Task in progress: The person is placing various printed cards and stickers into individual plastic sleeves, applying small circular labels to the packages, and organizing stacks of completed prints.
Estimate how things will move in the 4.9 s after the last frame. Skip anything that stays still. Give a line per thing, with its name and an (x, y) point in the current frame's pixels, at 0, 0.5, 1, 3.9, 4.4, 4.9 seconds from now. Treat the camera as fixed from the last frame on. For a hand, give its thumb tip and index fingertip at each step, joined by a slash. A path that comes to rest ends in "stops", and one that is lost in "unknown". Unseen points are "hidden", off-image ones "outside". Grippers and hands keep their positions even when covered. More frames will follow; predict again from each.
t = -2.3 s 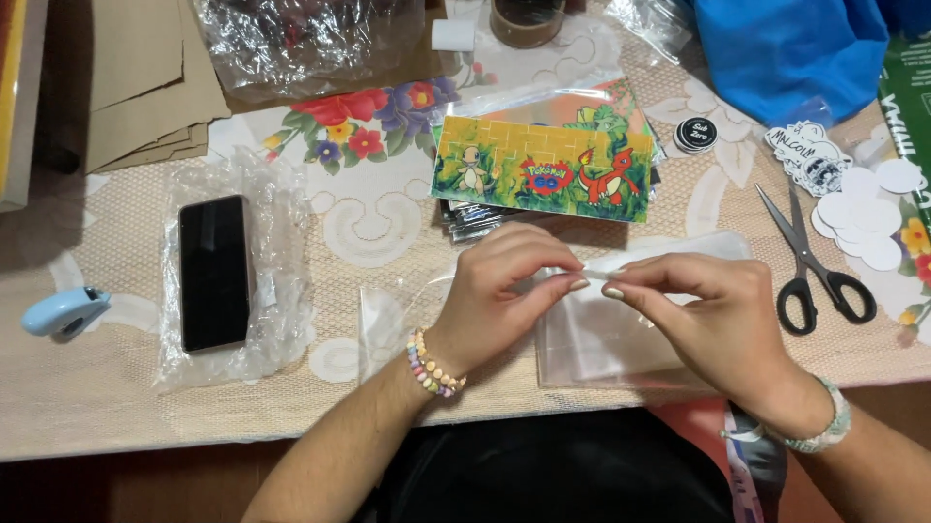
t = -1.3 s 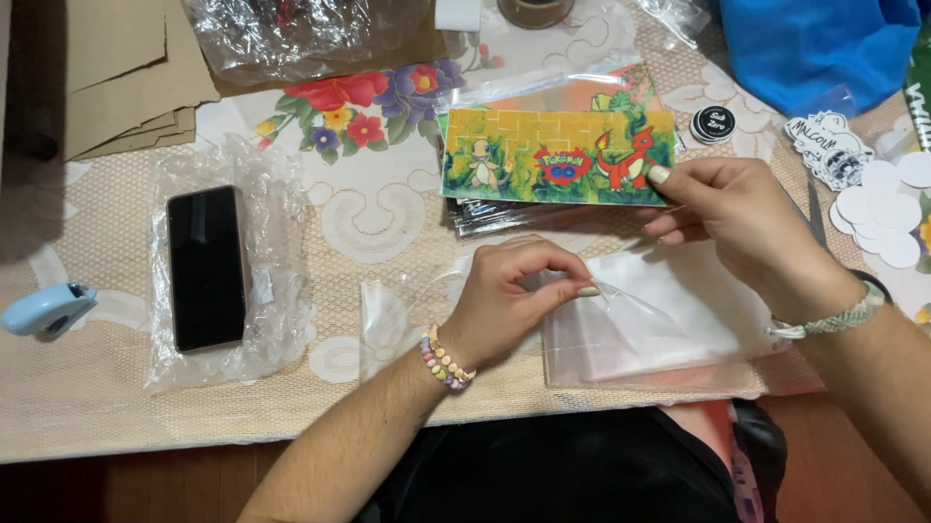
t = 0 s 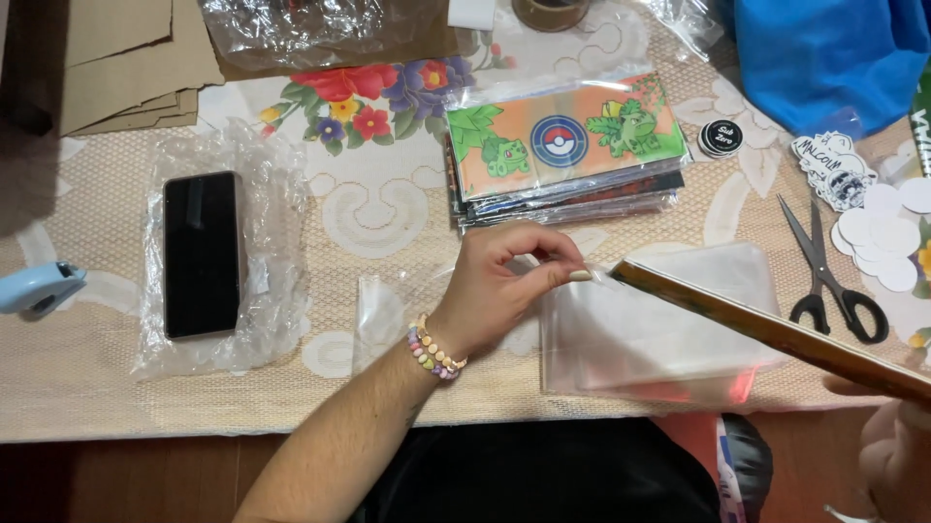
yellow Pokémon printed card: hidden hidden (769, 317) (677, 302) (578, 320) (583, 301)
single clear plastic sleeve: (487, 308) (489, 309) (491, 311) (704, 296) (583, 319) (582, 294)
left hand: (583, 267)/(582, 261) (589, 270)/(598, 266) (592, 267)/(598, 260) (647, 259)/(659, 262) (584, 316)/(582, 294) (497, 300)/(478, 220)

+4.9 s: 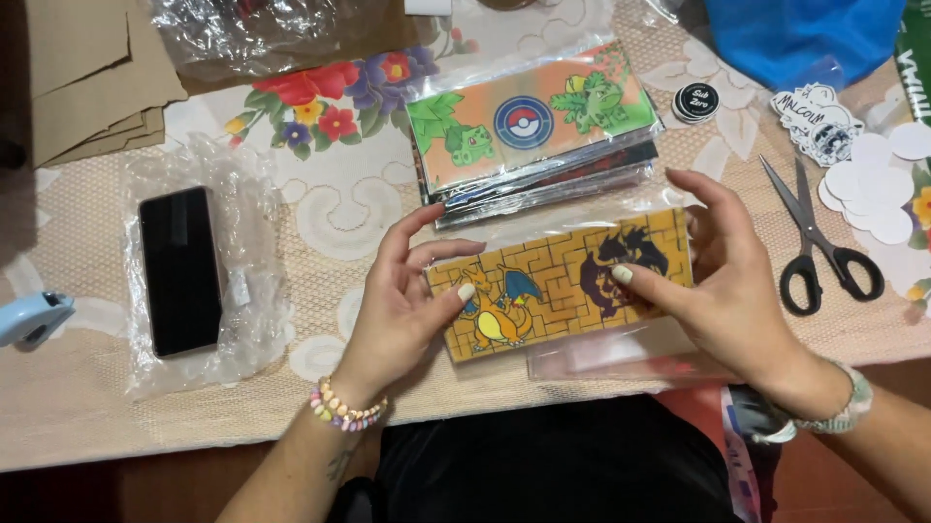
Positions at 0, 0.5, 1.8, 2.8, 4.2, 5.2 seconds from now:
round black Sub Zero sticker: (697, 100) (697, 100) (680, 108) (542, 266) (533, 259) (535, 249)
left hand: (469, 291)/(444, 211) (457, 276)/(441, 220) (579, 322)/(592, 294) (542, 277)/(546, 263) (542, 281)/(549, 244) (531, 273)/(543, 239)
right hand: (624, 275)/(662, 182) (608, 258)/(611, 238) (700, 106)/(700, 114) (571, 270)/(567, 256) (566, 259)/(549, 245) (558, 262)/(545, 250)

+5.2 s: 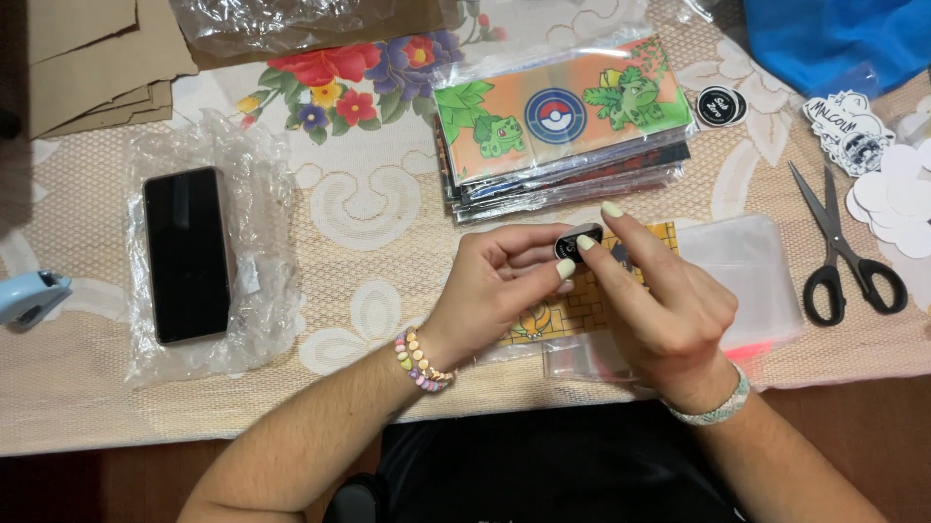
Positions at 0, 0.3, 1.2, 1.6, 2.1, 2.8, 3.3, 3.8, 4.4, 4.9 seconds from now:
round black Sub Zero sticker: (577, 243) (571, 243) (802, 164) (912, 126) (676, 199) (673, 280) (648, 278) stops
white round sticker backing: hidden (572, 237) (717, 222) hidden hidden hidden hidden hidden hidden hidden
left hand: (564, 268)/(576, 233) (551, 245)/(564, 235) (554, 265)/(562, 254) (585, 307)/(595, 297) (592, 326)/(604, 309) (600, 319)/(594, 307) stops
right hand: (599, 257)/(585, 244) (590, 262)/(583, 272) (762, 224)/(847, 191) (840, 196)/(905, 159) (660, 281)/(697, 217) (731, 264)/(696, 275) (707, 268)/(672, 278) (699, 264)/(665, 278) (641, 272)/(705, 210) (660, 261)/(711, 196)

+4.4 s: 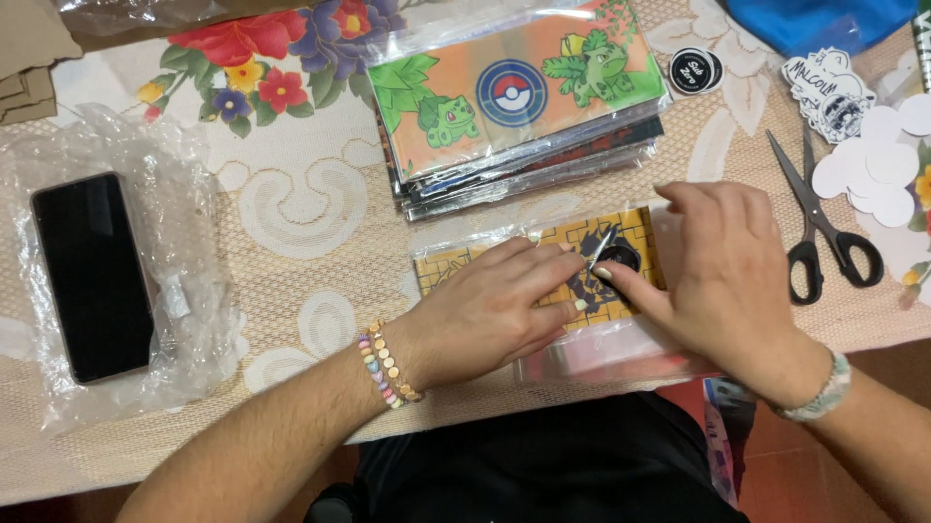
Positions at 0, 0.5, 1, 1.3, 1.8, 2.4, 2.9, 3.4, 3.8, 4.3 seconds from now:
yellow Pokémon printed card: (541, 280) (541, 280) (540, 278) (541, 288) (647, 89) (506, 86) (519, 117) (554, 165) (536, 187) hidden
single clear plastic sleeve: (541, 276) (541, 276) (539, 273) (541, 283) (646, 82) (505, 82) (519, 113) (553, 166) (536, 187) hidden
round black Sub Zero sticker: (618, 263) (614, 265) (625, 266) (637, 284) hidden hidden hidden hidden hidden hidden
stack of sleeved prints: (518, 109) (518, 109) (518, 109) (518, 109) (518, 109) (518, 109) (528, 105) (560, 107) (536, 130) (538, 147)
left hand: (568, 320)/(566, 306) (569, 324)/(562, 307) (423, 331)/(385, 260) (480, 354)/(464, 320) (612, 332)/(507, 265) (336, 105)/(305, 104) (439, 153)/(405, 128) (430, 218)/(374, 95) (447, 242)/(353, 77) (432, 207)/(414, 125)
right hand: (607, 263)/(673, 193) (627, 251)/(678, 178) (667, 283)/(674, 236) (629, 330)/(647, 282) (795, 183)/(745, 165) (591, 41)/(638, 5) (585, 96)/(604, 89) (623, 161)/(638, 60) (610, 192)/(656, 25) (607, 174)/(608, 88)

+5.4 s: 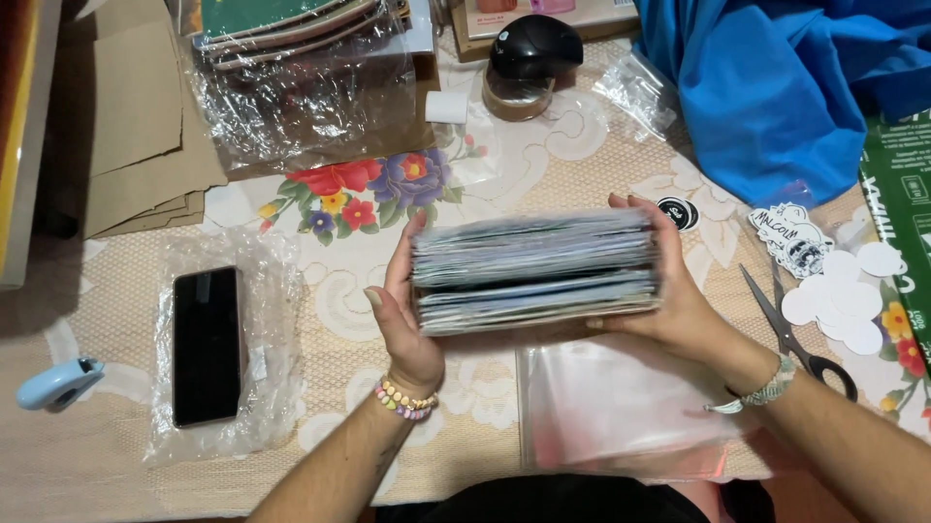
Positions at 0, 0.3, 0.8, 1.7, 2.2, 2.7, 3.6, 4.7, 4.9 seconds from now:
yellow Pokémon printed card: hidden hidden hidden (556, 244) (595, 229) (573, 222) (539, 212) (505, 256) (504, 256)
single clear plastic sleeve: hidden hidden hidden (556, 241) (595, 225) (574, 219) (539, 209) (505, 256) (505, 256)
stack of sleeved prints: (537, 272) (537, 267) (535, 264) (542, 269) (538, 257) (600, 229) (534, 219) (501, 221) (501, 221)
left hand: (365, 288)/(399, 217) (360, 277)/(408, 219) (477, 357)/(391, 217) (423, 239)/(443, 240) (476, 245)/(512, 236) (431, 245)/(527, 271) (462, 268)/(426, 182) (461, 274)/(391, 184) (465, 274)/(389, 180)
right hand: (591, 329)/(633, 200) (581, 321)/(626, 198) (585, 310)/(616, 204) (615, 235)/(598, 236) (644, 238)/(608, 243) (650, 260)/(645, 284) (597, 225)/(599, 183) (556, 277)/(584, 201) (556, 278)/(585, 197)

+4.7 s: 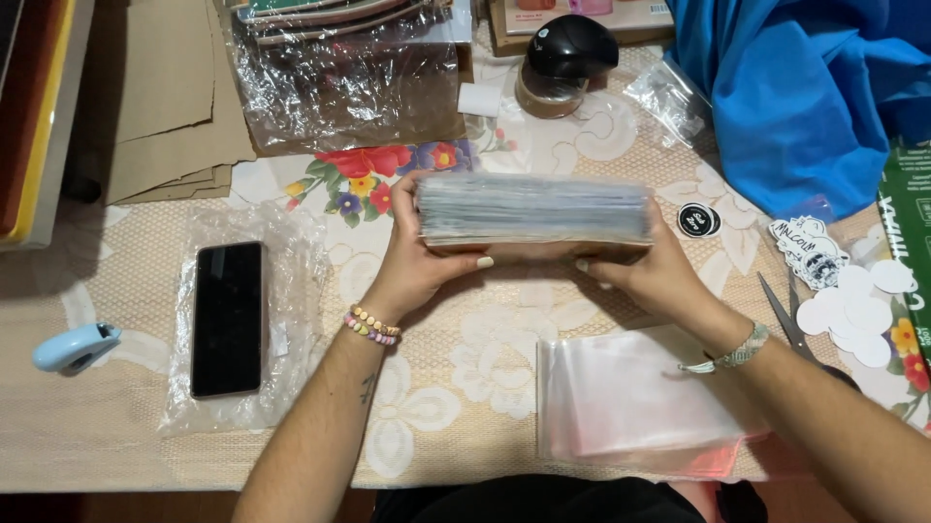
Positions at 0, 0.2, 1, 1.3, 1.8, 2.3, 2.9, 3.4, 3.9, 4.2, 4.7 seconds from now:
yellow Pokémon printed card: (535, 250) (535, 250) (536, 227) (553, 142) (554, 131) stops
single clear plastic sleeve: (535, 250) (535, 250) (536, 227) (553, 139) (554, 128) stops
stack of sleeved prints: (535, 215) (535, 215) (535, 197) (553, 149) (554, 140) stops
white round sticker backing: hidden hidden hidden (567, 222) (567, 222) (567, 222) (567, 222) (585, 212) (837, 268) hidden hidden
left hand: (491, 264)/(428, 171) (495, 265)/(425, 167) (483, 256)/(445, 181) (492, 170)/(461, 161) (502, 151)/(493, 160) (493, 128)/(493, 142) (495, 117)/(454, 103) (486, 103)/(463, 97) (575, 224)/(575, 228) (617, 385)/(583, 326) (618, 476)/(643, 387)
right hand: (582, 274)/(614, 201) (582, 275)/(615, 197) (579, 249)/(603, 199) (605, 159)/(610, 149) (610, 120)/(602, 133) (613, 114)/(609, 124) (571, 197)/(585, 190) (598, 206)/(593, 217) (851, 262)/(855, 255) (749, 347)/(737, 301) (752, 384)/(768, 317)

